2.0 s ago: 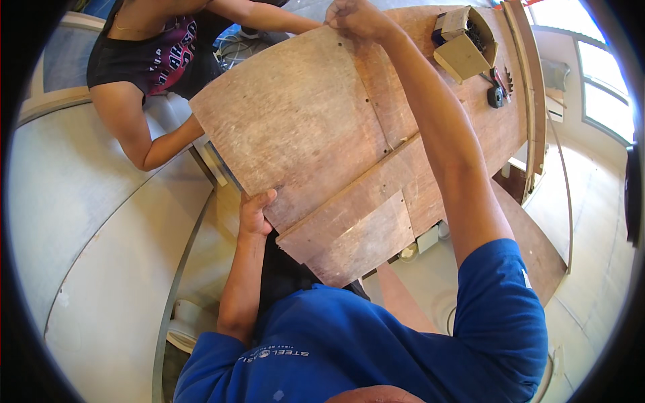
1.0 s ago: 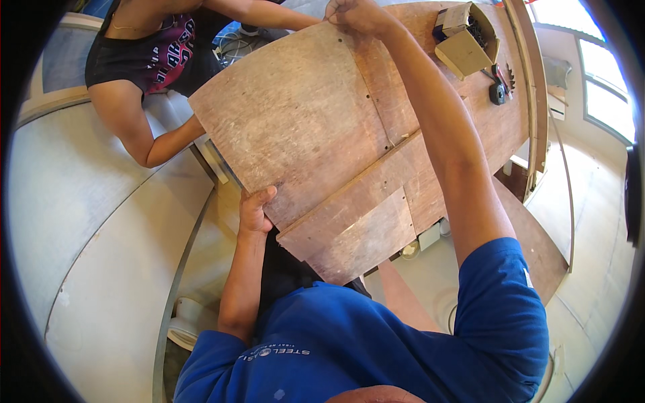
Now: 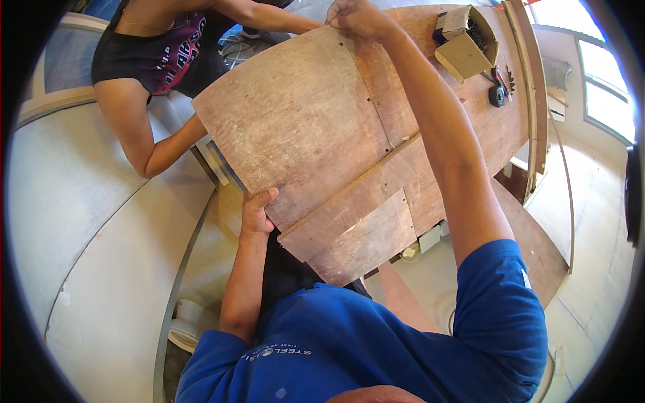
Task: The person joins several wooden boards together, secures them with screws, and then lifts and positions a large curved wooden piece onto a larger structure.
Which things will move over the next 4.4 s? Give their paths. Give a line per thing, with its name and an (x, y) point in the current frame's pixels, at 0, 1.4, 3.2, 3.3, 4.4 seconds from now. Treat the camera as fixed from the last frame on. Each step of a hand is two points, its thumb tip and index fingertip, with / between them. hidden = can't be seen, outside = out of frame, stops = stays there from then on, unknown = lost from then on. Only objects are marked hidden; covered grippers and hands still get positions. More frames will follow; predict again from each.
large joined plywood panel: (380, 132) (379, 131) (379, 133) (378, 132) (401, 157)
left hand: (275, 192)/(269, 163) (275, 193)/(269, 165) (276, 193)/(270, 167) (276, 193)/(269, 166) (266, 179)/(268, 163)
right hand: (338, 24)/(330, 22) (341, 25)/(329, 22) (336, 26)/(328, 24) (335, 27)/(328, 24) (412, 235)/(400, 229)

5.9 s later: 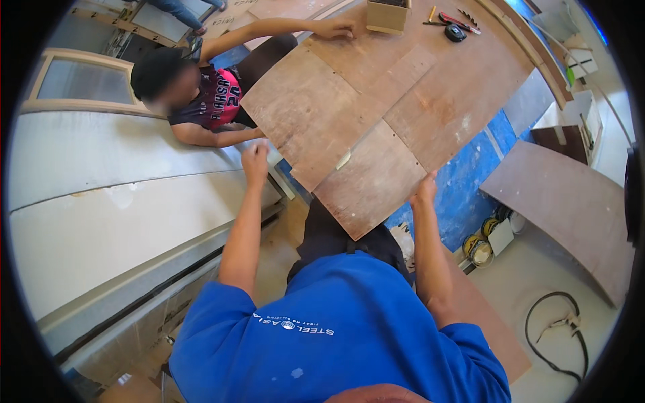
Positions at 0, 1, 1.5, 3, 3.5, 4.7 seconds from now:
large joined plywood panel: (403, 113) (400, 122) (400, 119) (410, 103) (403, 96) (402, 109)
left hand: (265, 142)/(267, 146) (310, 49)/(306, 58) (312, 49)/(304, 56) (331, 188)/(339, 186) (330, 190)/(335, 190) (320, 188)/(324, 190)
right hand: (434, 169)/(420, 167) (439, 184)/(428, 181) (440, 179)/(427, 178) (433, 162)/(417, 158) (424, 173)/(418, 179) (417, 172)/(414, 182)

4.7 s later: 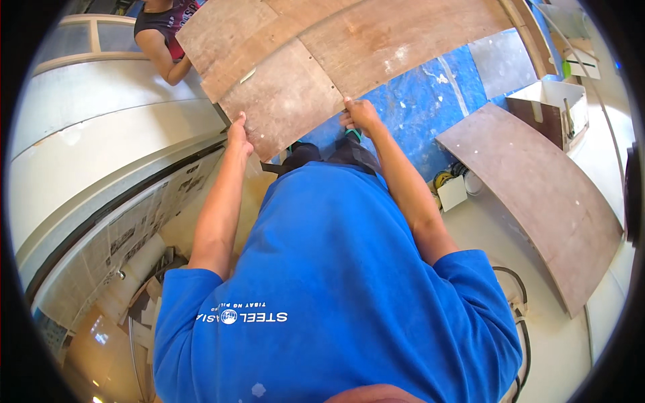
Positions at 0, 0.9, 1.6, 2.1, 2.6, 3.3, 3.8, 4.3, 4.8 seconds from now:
large joined plywood panel: (338, 35) (337, 28) (340, 25) (349, 22) (339, 27) stops
left hand: (243, 109)/(250, 112) (243, 111)/(247, 113) (244, 110)/(247, 113) (249, 107)/(253, 111) (249, 107)/(252, 112) (244, 112)/(246, 113) (245, 111)/(248, 115) (244, 114)/(249, 120) (244, 113)/(246, 129)
right hand: (344, 99)/(342, 110) (347, 111)/(339, 87) (344, 111)/(340, 86) (349, 111)/(345, 85) (352, 109)/(344, 84) (350, 110)/(343, 90) (348, 113)/(342, 89) (345, 115)/(322, 86) (343, 117)/(323, 89)

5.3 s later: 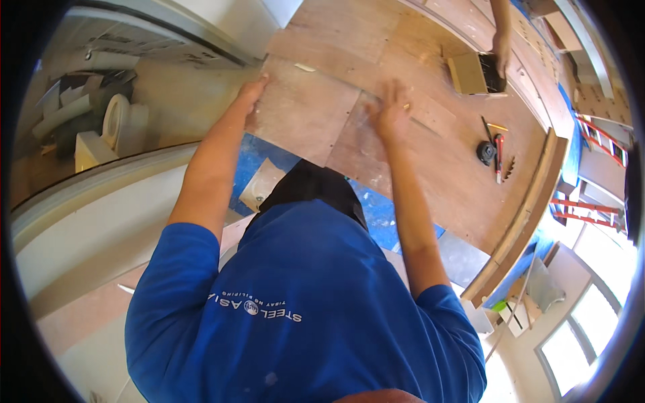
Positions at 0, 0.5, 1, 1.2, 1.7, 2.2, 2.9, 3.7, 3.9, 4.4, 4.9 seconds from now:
large joined plywood panel: (403, 126) (392, 122) (392, 121) (392, 117) (386, 106) (385, 123) (392, 128) (393, 127) (391, 124) stops
thin plywood strip: (363, 77) (367, 73) (373, 70) (380, 79) (368, 57) (364, 79) stops
left hand: (267, 74)/(263, 87) (259, 70)/(261, 86) (255, 69)/(258, 84) (258, 67)/(258, 82) (255, 69)/(256, 84) (254, 63)/(260, 80) (257, 66)/(256, 81) (260, 68)/(253, 83) (260, 71)/(251, 74) (264, 69)/(255, 83) (263, 74)/(253, 88)
right hand: (368, 108)/(383, 87) (394, 104)/(404, 77) (399, 102)/(410, 77) (413, 116)/(426, 91) (389, 84)/(398, 59) (386, 103)/(396, 77) (320, 170)/(328, 140) (332, 163)/(330, 140) (338, 151)/(332, 135) (337, 152)/(334, 134) (332, 146)/(344, 116)

